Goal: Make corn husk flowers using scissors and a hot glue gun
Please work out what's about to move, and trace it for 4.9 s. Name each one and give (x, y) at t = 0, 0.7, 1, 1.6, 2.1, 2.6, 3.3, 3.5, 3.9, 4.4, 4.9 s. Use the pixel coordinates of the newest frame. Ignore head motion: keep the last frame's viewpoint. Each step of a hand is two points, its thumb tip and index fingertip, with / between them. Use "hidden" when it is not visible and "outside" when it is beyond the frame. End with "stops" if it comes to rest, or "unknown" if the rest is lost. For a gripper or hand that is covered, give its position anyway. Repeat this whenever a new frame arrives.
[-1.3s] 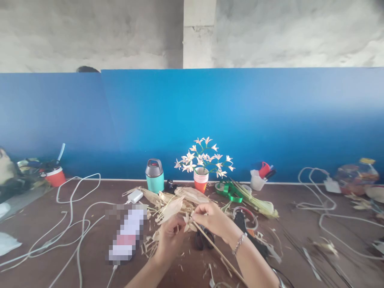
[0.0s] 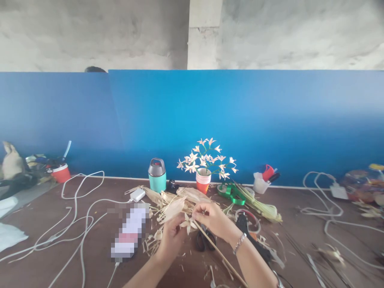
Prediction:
small corn husk flower: (188, 223) (191, 228) (191, 226) (187, 222) (184, 217) (184, 216) (187, 221) (188, 224) (190, 225) (188, 221) (185, 214)
left hand: (186, 225)/(192, 229) (185, 233)/(197, 228) (185, 229)/(195, 228) (184, 223)/(190, 227) (184, 220)/(185, 227) (183, 220)/(183, 225) (186, 221)/(187, 228) (188, 223)/(189, 231) (190, 225)/(193, 230) (189, 221)/(189, 229) (188, 217)/(187, 220)

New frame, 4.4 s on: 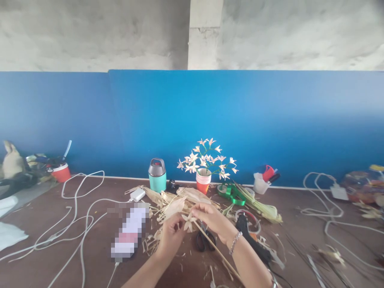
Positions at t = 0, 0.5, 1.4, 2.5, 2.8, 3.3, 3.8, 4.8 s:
small corn husk flower: (188, 222) (185, 215) (181, 214) (184, 216) (184, 214) (178, 209) (178, 210) (164, 200)
black-handled scissors: (203, 238) (203, 238) (203, 238) (203, 238) (203, 238) (203, 238) (200, 231) (202, 217)
long wooden stick: (221, 254) (221, 254) (221, 254) (221, 254) (221, 254) (221, 254) (212, 256) (207, 259)
left hand: (189, 221)/(189, 229) (188, 217)/(187, 220) (184, 215)/(184, 215) (184, 217)/(183, 221) (185, 216)/(183, 219) (182, 213)/(180, 215) (180, 212)/(179, 215) (173, 203)/(171, 207)
right hand: (192, 212)/(190, 215) (185, 226)/(183, 222) (183, 217)/(185, 220) (183, 221)/(186, 222) (181, 219)/(181, 220) (211, 228)/(206, 232) (206, 236)/(203, 229) (210, 224)/(203, 218)

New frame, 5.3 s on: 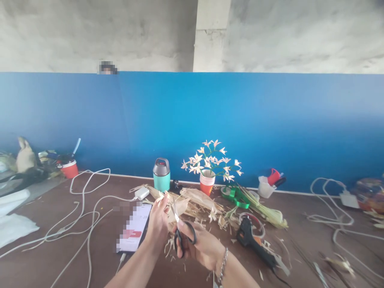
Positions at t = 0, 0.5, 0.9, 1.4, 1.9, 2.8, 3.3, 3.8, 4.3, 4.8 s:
small corn husk flower: (164, 197) (166, 198) (167, 200) (167, 200) (178, 207) (188, 216) (194, 212) (194, 215) (194, 218) (191, 216)
black-handled scissors: (181, 230) (180, 227) (181, 226) (184, 226) (189, 250) (187, 255) stops
left hand: (169, 195)/(169, 196) (172, 199)/(174, 204) (176, 201)/(176, 203) (176, 202)/(175, 203) (179, 211)/(178, 209) (184, 220)/(188, 219) (186, 216)/(188, 213) (187, 217)/(189, 215) (188, 217)/(190, 218) (185, 215)/(188, 219)
right hand: (180, 219)/(175, 233) (176, 220)/(175, 230) (175, 219)/(174, 227) (174, 220)/(176, 226) (192, 261)/(186, 238) (192, 213)/(193, 219) (196, 212)/(197, 216) (195, 214)/(196, 217) (196, 216)/(196, 219) (195, 213)/(194, 218)

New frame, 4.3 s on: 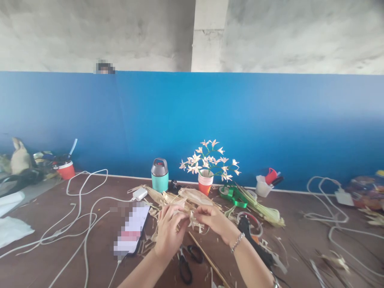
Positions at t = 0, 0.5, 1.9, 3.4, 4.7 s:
small corn husk flower: (192, 218) (189, 216) (192, 218) (184, 214) (186, 213)
right hand: (195, 216)/(194, 219) (194, 213)/(192, 218) (194, 216)/(194, 219) (190, 224)/(191, 226) (193, 206)/(195, 214)

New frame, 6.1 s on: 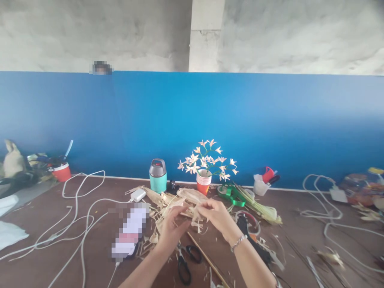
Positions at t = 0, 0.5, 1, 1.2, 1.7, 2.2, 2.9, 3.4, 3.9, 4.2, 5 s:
small corn husk flower: (194, 210) (204, 212) (204, 212) stops
black-handled scissors: (183, 255) (183, 255) (183, 255) (183, 255) (183, 255) (182, 257) (199, 245) (194, 214) (190, 212) (192, 217) (189, 234)
broad dried corn husk: hidden (176, 206) (176, 206) (176, 207) (175, 206) (173, 193) (171, 200) (173, 211) (174, 215) (175, 210) (161, 204)
left hand: (188, 221)/(188, 211) (182, 216)/(184, 211) (184, 213)/(187, 215) (174, 201)/(179, 207) (173, 213)/(171, 212) (168, 199)/(169, 202) (169, 204)/(165, 202) (180, 214)/(182, 210) (170, 205)/(180, 207) (183, 217)/(183, 215) (174, 211)/(173, 212)
right hand: (198, 208)/(200, 215) (209, 206)/(205, 211) (209, 206)/(204, 205) (206, 207)/(202, 208) (204, 209)/(200, 213) (186, 270)/(182, 251) (202, 255)/(196, 242) (194, 199)/(186, 214) (184, 222)/(185, 213) (187, 223)/(186, 211) (181, 243)/(186, 230)

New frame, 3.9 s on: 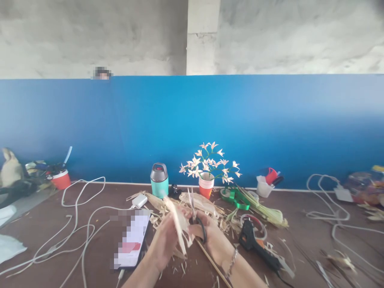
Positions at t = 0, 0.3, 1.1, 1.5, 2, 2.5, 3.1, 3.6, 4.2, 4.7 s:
black-handled scissors: (195, 218) (196, 224) (195, 242) (195, 242) (196, 244) (195, 244) (195, 247) stops
broad dried corn husk: (178, 222) (179, 216) (163, 211) (167, 211) (170, 213) stops
left hand: (174, 212)/(184, 213) (187, 224)/(187, 221) (178, 217)/(176, 218) (181, 220)/(178, 220) (183, 221)/(181, 222) (183, 220)/(182, 224) (183, 222)/(181, 224) (185, 226)/(182, 224) (185, 225)/(182, 227) (185, 225)/(182, 223)
right hand: (188, 230)/(189, 220) (192, 230)/(190, 217) (186, 251)/(191, 237) (189, 251)/(192, 245) (187, 247)/(189, 246) (186, 247)/(189, 248) (185, 251)/(188, 247) stops

